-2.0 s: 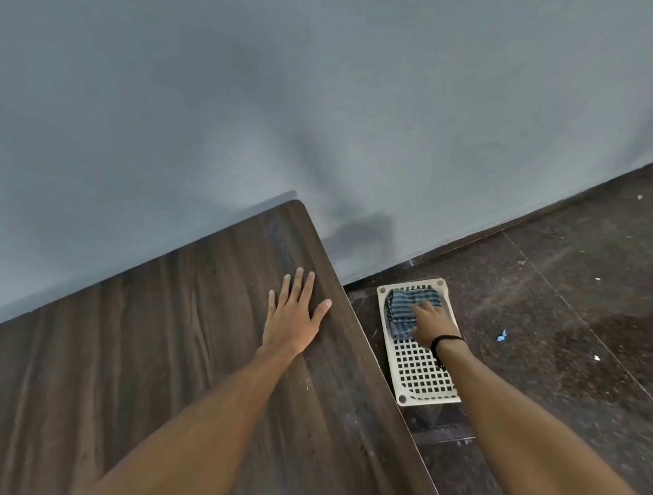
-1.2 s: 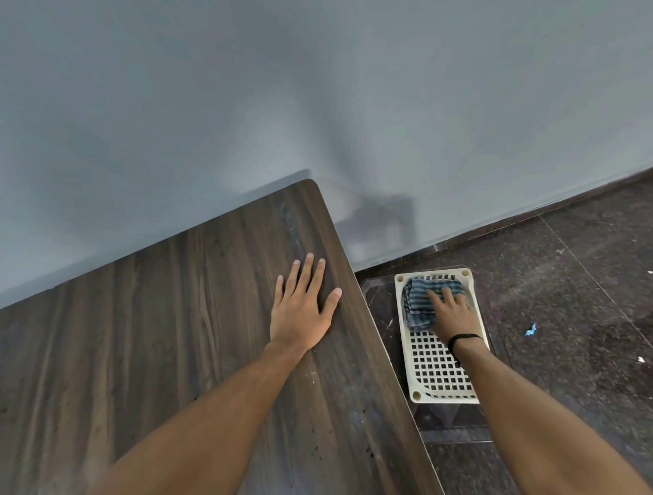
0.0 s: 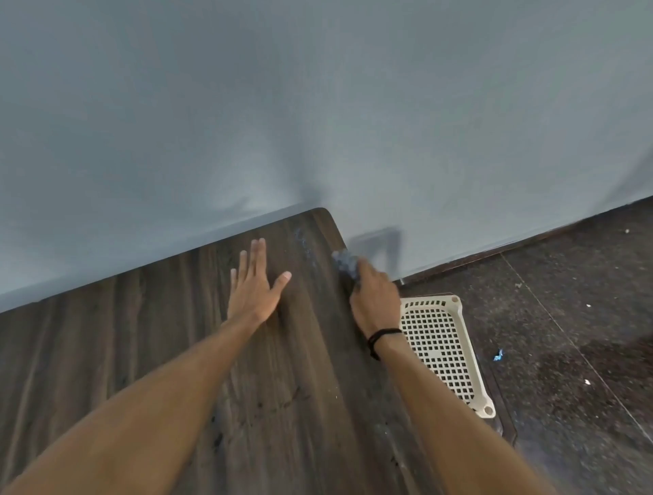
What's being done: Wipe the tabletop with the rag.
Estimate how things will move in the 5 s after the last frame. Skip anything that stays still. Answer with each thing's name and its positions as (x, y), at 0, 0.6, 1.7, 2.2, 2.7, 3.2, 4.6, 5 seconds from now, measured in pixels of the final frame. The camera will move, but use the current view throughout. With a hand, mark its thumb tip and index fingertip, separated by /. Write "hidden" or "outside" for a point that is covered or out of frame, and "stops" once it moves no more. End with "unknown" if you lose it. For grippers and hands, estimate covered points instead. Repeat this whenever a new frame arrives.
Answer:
blue checked rag: (349, 266) (326, 260) (311, 218) (306, 234) (301, 238) (317, 225) (317, 247) (306, 248)
left hand: (287, 273)/(259, 240) (261, 284)/(252, 263) stops
right hand: (363, 282)/(356, 262) (310, 269)/(316, 249) (299, 222)/(312, 206) (298, 240)/(305, 221) (289, 244)/(297, 224) (304, 230)/(318, 213) (306, 252)/(314, 233) (294, 256)/(301, 235)

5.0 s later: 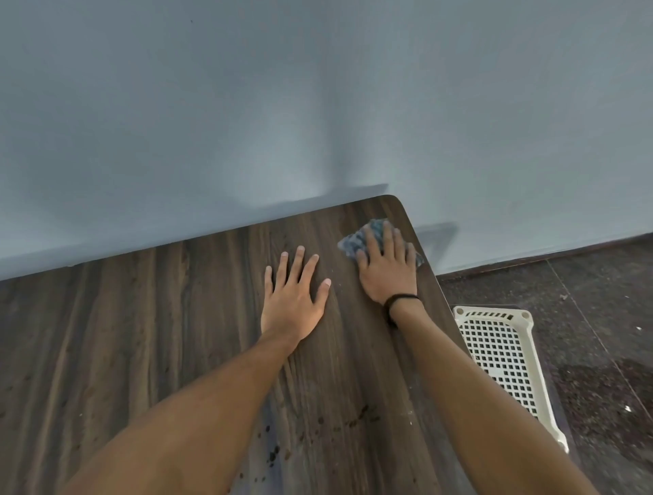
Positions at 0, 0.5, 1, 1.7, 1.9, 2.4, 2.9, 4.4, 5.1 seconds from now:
blue checked rag: (375, 242) (395, 245) (395, 255) (405, 293) (403, 318) (393, 310) (418, 319) (404, 345) (415, 390)
left hand: (325, 280)/(313, 255) (325, 280)/(313, 255) (325, 280)/(313, 255) (325, 279)/(313, 254) (325, 280)/(312, 256) (326, 280)/(313, 256) (344, 333)/(323, 304) (349, 375)/(319, 316) (359, 422)/(323, 326)
right hand: (362, 250)/(370, 226) (380, 253)/(391, 230) (383, 264)/(392, 239) (406, 302)/(397, 272) (401, 331)/(384, 301) (384, 323)/(379, 291) (414, 333)/(407, 302) (397, 365)/(384, 327) (417, 412)/(392, 374)

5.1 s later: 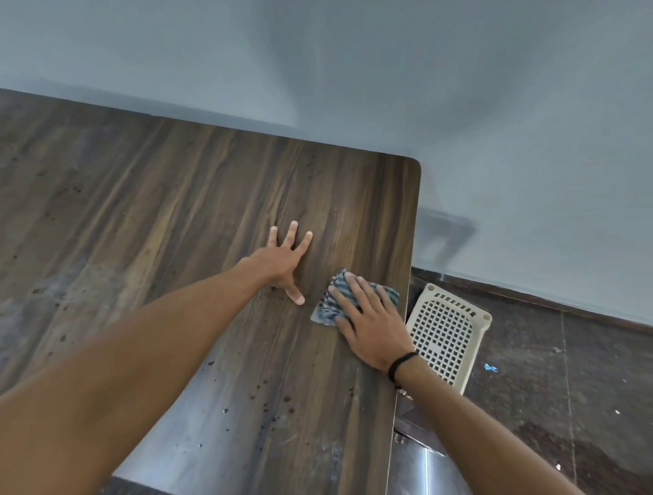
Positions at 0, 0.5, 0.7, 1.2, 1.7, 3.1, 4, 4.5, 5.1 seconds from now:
blue checked rag: (347, 300) (358, 302) (373, 297) (372, 310) (362, 309) (350, 389) (361, 388) (341, 417) (342, 431)
left hand: (298, 306)/(306, 233) (294, 354)/(300, 271) (293, 354)/(300, 268) (294, 352)/(301, 266) (294, 351)/(302, 267) (262, 390)/(276, 294) (263, 389)/(277, 294) (265, 422)/(269, 324) (255, 441)/(262, 338)
right hand: (340, 313)/(337, 283) (346, 318)/(348, 287) (359, 309)/(367, 281) (363, 322)/(369, 294) (355, 321)/(357, 291) (344, 405)/(340, 366) (355, 403)/(354, 365) (331, 438)/(328, 394) (330, 445)/(334, 404)

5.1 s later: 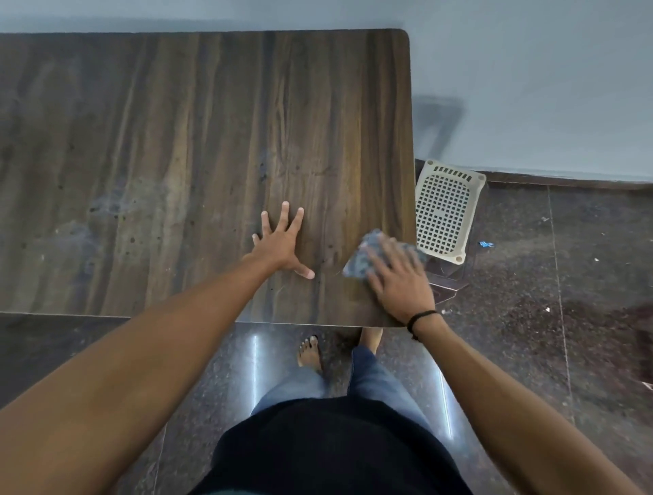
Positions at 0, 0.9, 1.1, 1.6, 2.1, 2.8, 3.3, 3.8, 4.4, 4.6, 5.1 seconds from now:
blue checked rag: (377, 257) (367, 269) (389, 262) (392, 284) (360, 283) (372, 262) (358, 262) (341, 263) (336, 224) (363, 192) (348, 190)
left hand: (311, 280)/(298, 210) (308, 291)/(298, 216) (308, 291)/(298, 215) (309, 290)/(298, 215) (308, 290)/(298, 215) (308, 290)/(298, 216) (285, 271)/(276, 199) (284, 269)/(276, 198) (286, 268)/(276, 198) (287, 266)/(275, 199) (283, 203)/(276, 134)
right hand: (370, 268)/(368, 241) (356, 282)/(360, 253) (374, 269)/(385, 243) (382, 296)/(387, 269) (355, 298)/(349, 271) (356, 271)/(367, 245) (350, 274)/(349, 247) (332, 279)/(329, 252) (330, 238)/(320, 216) (347, 202)/(352, 178) (341, 203)/(335, 181)

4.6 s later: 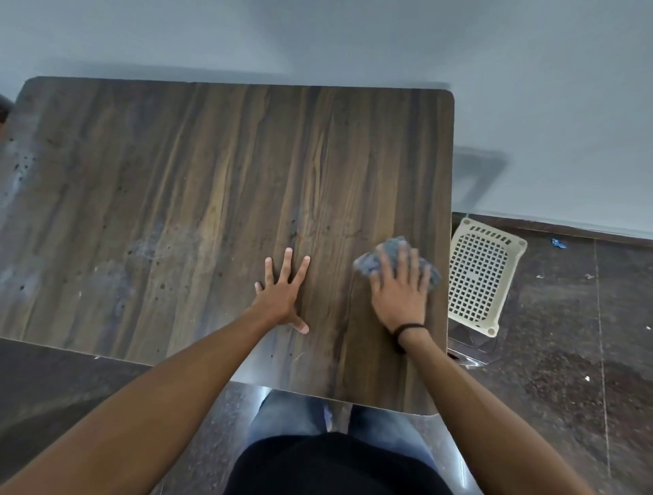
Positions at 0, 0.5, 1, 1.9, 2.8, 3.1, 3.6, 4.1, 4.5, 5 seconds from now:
blue checked rag: (394, 262) (378, 259) (368, 243) (387, 193) (387, 162) (391, 146) (415, 117) (415, 99) (380, 102) (395, 109)
left hand: (309, 332)/(304, 259) (311, 267)/(311, 196) (304, 260)/(310, 191) (307, 254)/(311, 184) (320, 212)/(327, 148) stops
right hand: (377, 272)/(384, 247) (370, 272)/(366, 248) (355, 256)/(356, 231) (371, 201)/(375, 179) (375, 171)/(376, 151) (378, 154)/(379, 136) (395, 119)/(405, 104) (398, 103)/(405, 89) (367, 108)/(372, 90) (378, 113)/(386, 96)

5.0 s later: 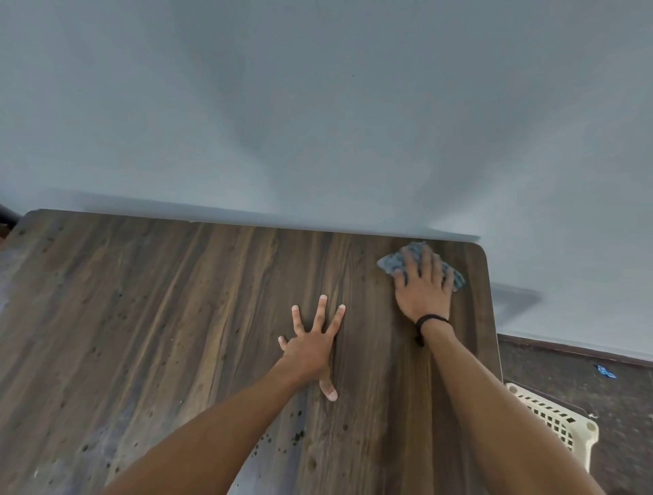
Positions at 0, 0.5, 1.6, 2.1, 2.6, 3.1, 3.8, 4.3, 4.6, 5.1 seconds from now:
blue checked rag: (419, 265) (428, 254) (401, 275) (376, 257) (392, 327) (363, 275) (365, 317) (375, 341) (398, 344) (386, 370)
left hand: (332, 399)/(339, 307) (332, 400)/(339, 307) (332, 400)/(339, 307) (332, 400)/(338, 306) (325, 392)/(332, 305) (309, 371)/(309, 288) stops
right hand: (401, 270)/(408, 249) (410, 255)/(420, 236) (388, 283)/(389, 259) (369, 262)/(370, 240) (379, 335)/(385, 308) (353, 280)/(356, 258) (354, 329)/(359, 302) (362, 350)/(365, 321) (380, 351)/(388, 324) (371, 377)/(378, 348)

